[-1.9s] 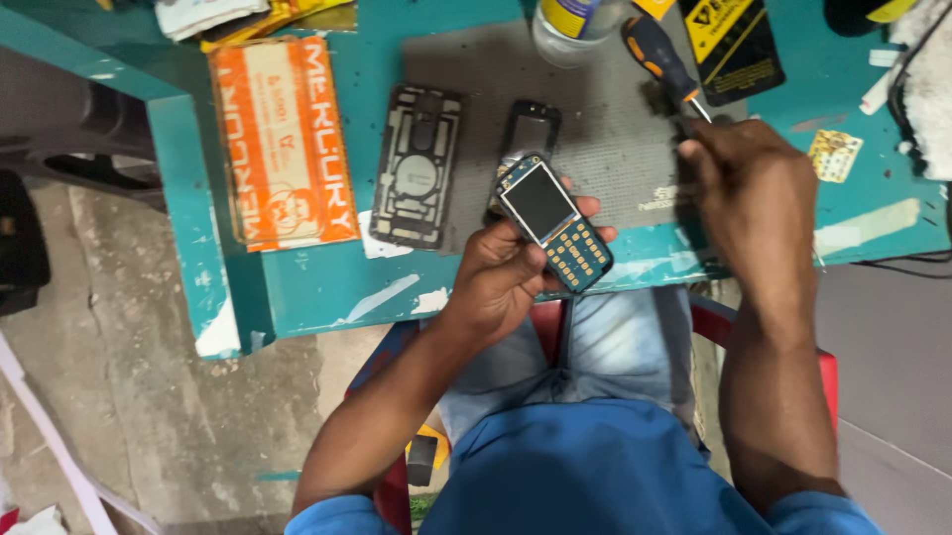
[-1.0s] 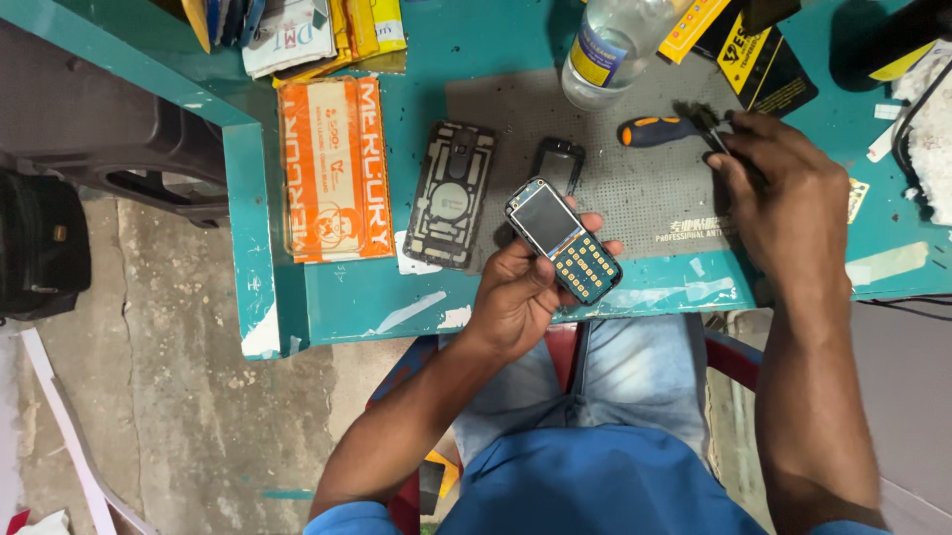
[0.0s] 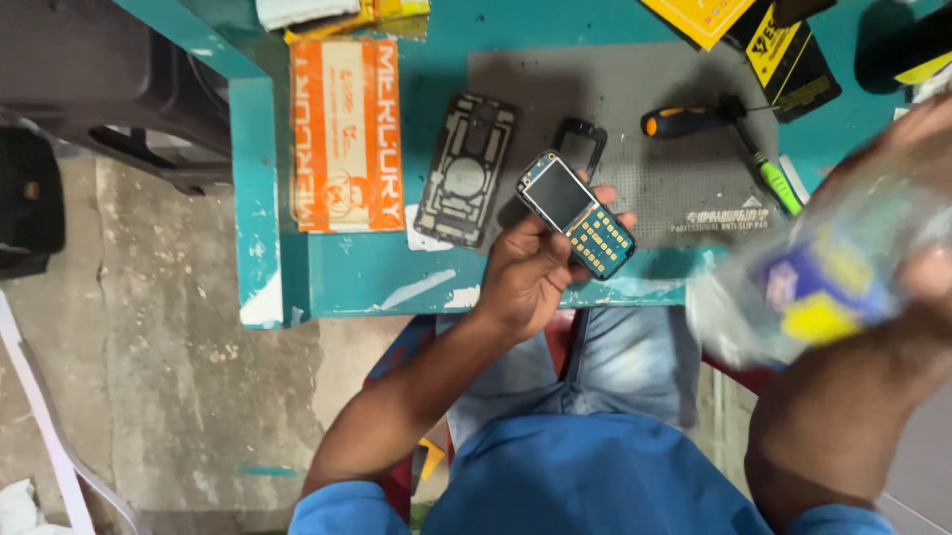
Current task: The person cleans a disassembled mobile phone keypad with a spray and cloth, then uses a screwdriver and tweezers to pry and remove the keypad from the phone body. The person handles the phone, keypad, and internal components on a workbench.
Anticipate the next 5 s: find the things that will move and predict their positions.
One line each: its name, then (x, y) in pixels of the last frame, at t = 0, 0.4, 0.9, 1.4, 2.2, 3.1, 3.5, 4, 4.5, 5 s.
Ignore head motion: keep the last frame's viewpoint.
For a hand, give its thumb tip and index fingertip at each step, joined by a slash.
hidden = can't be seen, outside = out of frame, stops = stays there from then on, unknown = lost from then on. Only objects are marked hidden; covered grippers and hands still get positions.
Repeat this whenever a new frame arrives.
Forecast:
opened phone body with screen and keypad board: (577, 214) (592, 227) (595, 229) (596, 228) (597, 225) (596, 225) stops
clear spray bottle: (818, 275) (738, 395) (669, 327) (660, 314) (666, 312) (673, 313) (780, 302) (694, 159) (626, 47) (626, 47)
green and black toothbrush: (765, 163) (765, 163) (765, 163) (765, 163) (765, 163) (765, 163) (765, 163) (765, 163) (765, 163) (833, 160)
left hand: (562, 240)/(582, 179) (580, 254)/(597, 192) (593, 258)/(603, 190) (592, 256)/(602, 195) (583, 248)/(602, 193) (581, 249)/(599, 192) (582, 248)/(597, 190) stops
right hand: (879, 264)/(883, 169) (782, 399)/(729, 247) (627, 336)/(666, 247) (621, 325)/(660, 249) (630, 318)/(664, 250) (635, 314)/(676, 250) (712, 300)/(792, 252) unknown

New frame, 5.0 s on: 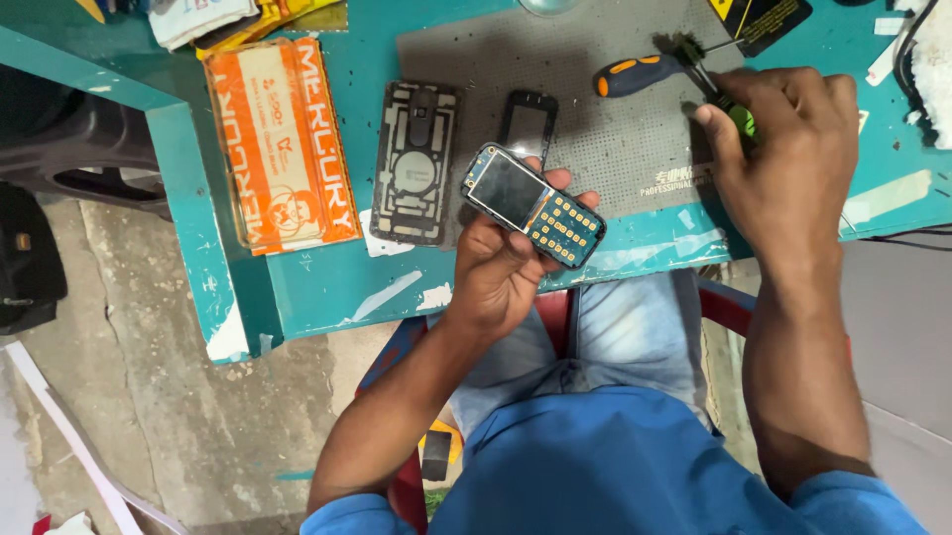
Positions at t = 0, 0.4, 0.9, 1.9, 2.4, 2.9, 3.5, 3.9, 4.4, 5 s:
opened phone body with screen and keypad board: (534, 207) (534, 206) (541, 203) (544, 203) (542, 203) (537, 202) (543, 203) (545, 207) (549, 210) (555, 214)
green and black toothbrush: (735, 111) (738, 139) (591, 217) (621, 202) (579, 224) (546, 237) (539, 227) (533, 238) (541, 223) (497, 216)
left hand: (520, 236)/(534, 165) (522, 235)/(535, 164) (528, 232)/(549, 160) (524, 232)/(554, 169) (526, 232)/(555, 170) (524, 231)/(552, 164) (527, 232)/(553, 170) (525, 234)/(555, 167) (535, 234)/(561, 172) (537, 237)/(565, 174)
right hand: (713, 127)/(727, 98) (727, 146)/(734, 111) (635, 228)/(625, 210) (667, 225)/(634, 218) (635, 229)/(609, 221) (622, 236)/(605, 227) (637, 216)/(612, 217) (631, 223)/(608, 220) (611, 252)/(612, 230) (569, 213)/(613, 146)

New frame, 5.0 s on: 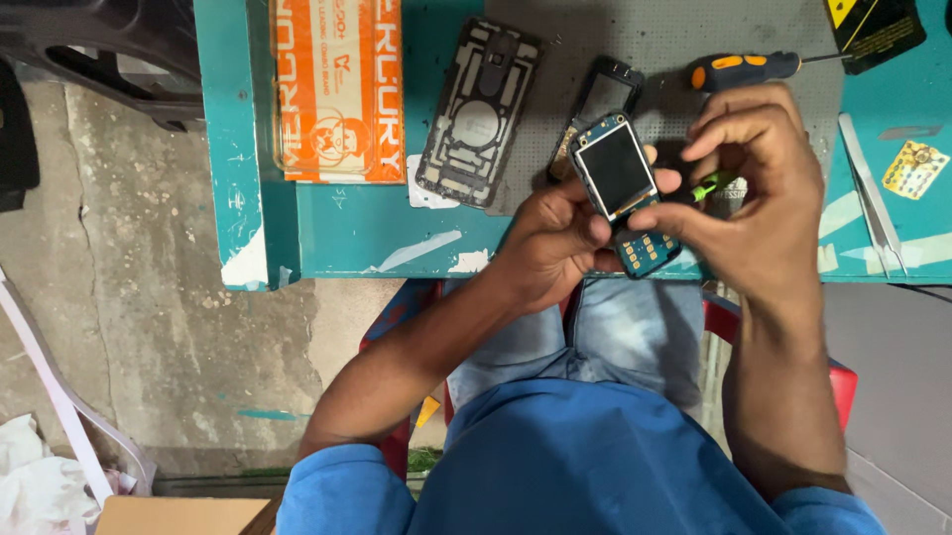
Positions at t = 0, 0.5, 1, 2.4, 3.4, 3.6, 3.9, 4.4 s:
green and black toothbrush: (711, 184) (736, 176) (765, 161) (766, 174) (749, 175) (755, 210) (718, 172) (718, 155)
left hand: (606, 218)/(639, 155) (609, 219)/(644, 156) (608, 224)/(642, 158) (616, 223)/(650, 166) (603, 214)/(639, 156) (599, 218)/(631, 148) (602, 213)/(633, 158) (595, 214)/(638, 188)
right hand: (641, 198)/(711, 133) (643, 196)/(741, 119) (656, 186)/(771, 102) (665, 207)/(790, 110) (669, 206)/(725, 186) (666, 227)/(724, 206) (638, 203)/(695, 184) (630, 228)/(691, 167)

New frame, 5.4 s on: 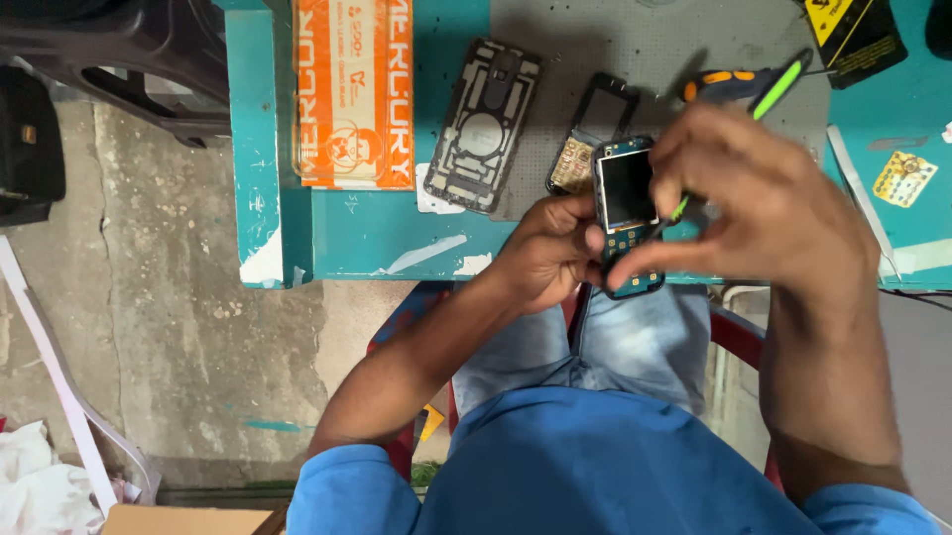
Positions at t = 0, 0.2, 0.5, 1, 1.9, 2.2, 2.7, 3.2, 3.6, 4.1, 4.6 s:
opened phone body with screen and keypad board: (629, 217) (623, 210) (620, 204) (612, 198) (614, 202) (607, 197) (610, 199) (614, 207) stops
green and black toothbrush: (699, 181) (728, 170) (730, 185) (737, 178) (730, 202) (724, 219) (720, 229) (758, 177) (747, 179) (739, 186) (803, 200)
left hand: (603, 228)/(636, 209) (593, 236)/(633, 187) (591, 234)/(633, 173) (594, 227)/(627, 162) (601, 228)/(627, 161) (597, 225)/(626, 153) (597, 226)/(631, 158) (595, 233)/(629, 168) stops
right hand: (630, 265)/(686, 190) (637, 259)/(702, 192) (631, 261)/(703, 204) (638, 232)/(713, 187) (635, 219)/(716, 177) (635, 243)/(704, 213) (632, 259)/(700, 211) (649, 193)/(739, 155) (641, 196)/(727, 157) (641, 201)/(726, 159) (778, 168)/(801, 183)

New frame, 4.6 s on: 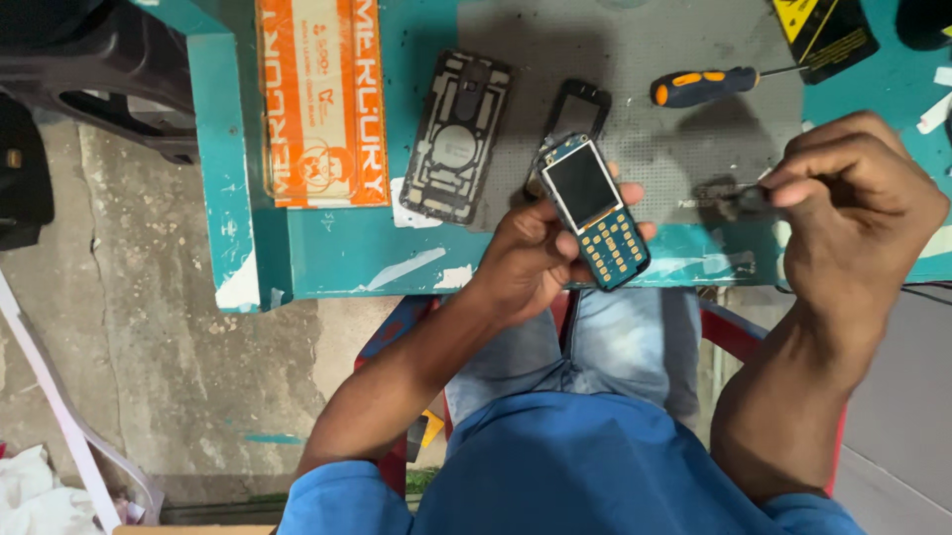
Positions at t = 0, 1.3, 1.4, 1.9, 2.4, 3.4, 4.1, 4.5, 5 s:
green and black toothbrush: (773, 196) (714, 205) (717, 213) (694, 244) (666, 250) (707, 207) (694, 263) (694, 265) (708, 221)
left hand: (577, 239)/(608, 167) (580, 236)/(600, 166) (583, 236)/(597, 167) (586, 227)/(599, 164) (589, 233)/(594, 167) (595, 242)/(593, 173) stops
right hand: (746, 165)/(771, 179) (718, 201)/(698, 187) (714, 220)/(702, 198) (683, 253)/(700, 217) (662, 259)/(671, 230) (649, 201)/(681, 181) (624, 231)/(720, 192) (616, 233)/(714, 189) (632, 215)/(696, 242)

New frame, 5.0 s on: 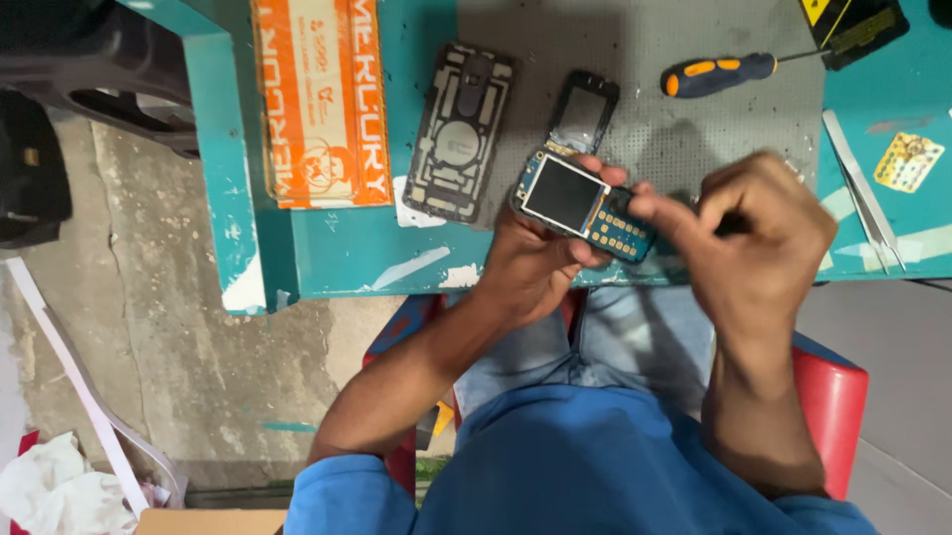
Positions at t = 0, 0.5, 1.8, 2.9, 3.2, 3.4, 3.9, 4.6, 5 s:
opened phone body with screen and keypad board: (586, 205) (584, 207) (611, 221) (608, 232) (607, 237) (611, 230) (615, 238) (612, 230) (607, 211)
green and black toothbrush: (714, 223) (708, 235) (729, 206) (711, 232) (704, 246) (750, 215) (738, 233) (719, 242) (706, 237)
left hand: (591, 251)/(593, 174) (587, 250)/(590, 172) (581, 246)/(632, 180) (583, 260)/(635, 197) (582, 261)/(634, 202) (582, 263)/(632, 200) (584, 266)/(641, 210) (578, 249)/(639, 203) (576, 222)/(625, 190)
right hand: (634, 215)/(701, 245) (631, 220)/(698, 248) (626, 233)/(699, 215) (631, 273)/(690, 235) (623, 277)/(687, 241) (635, 259)/(704, 225) (650, 285)/(706, 233) (646, 300)/(698, 244) (629, 286)/(678, 233)

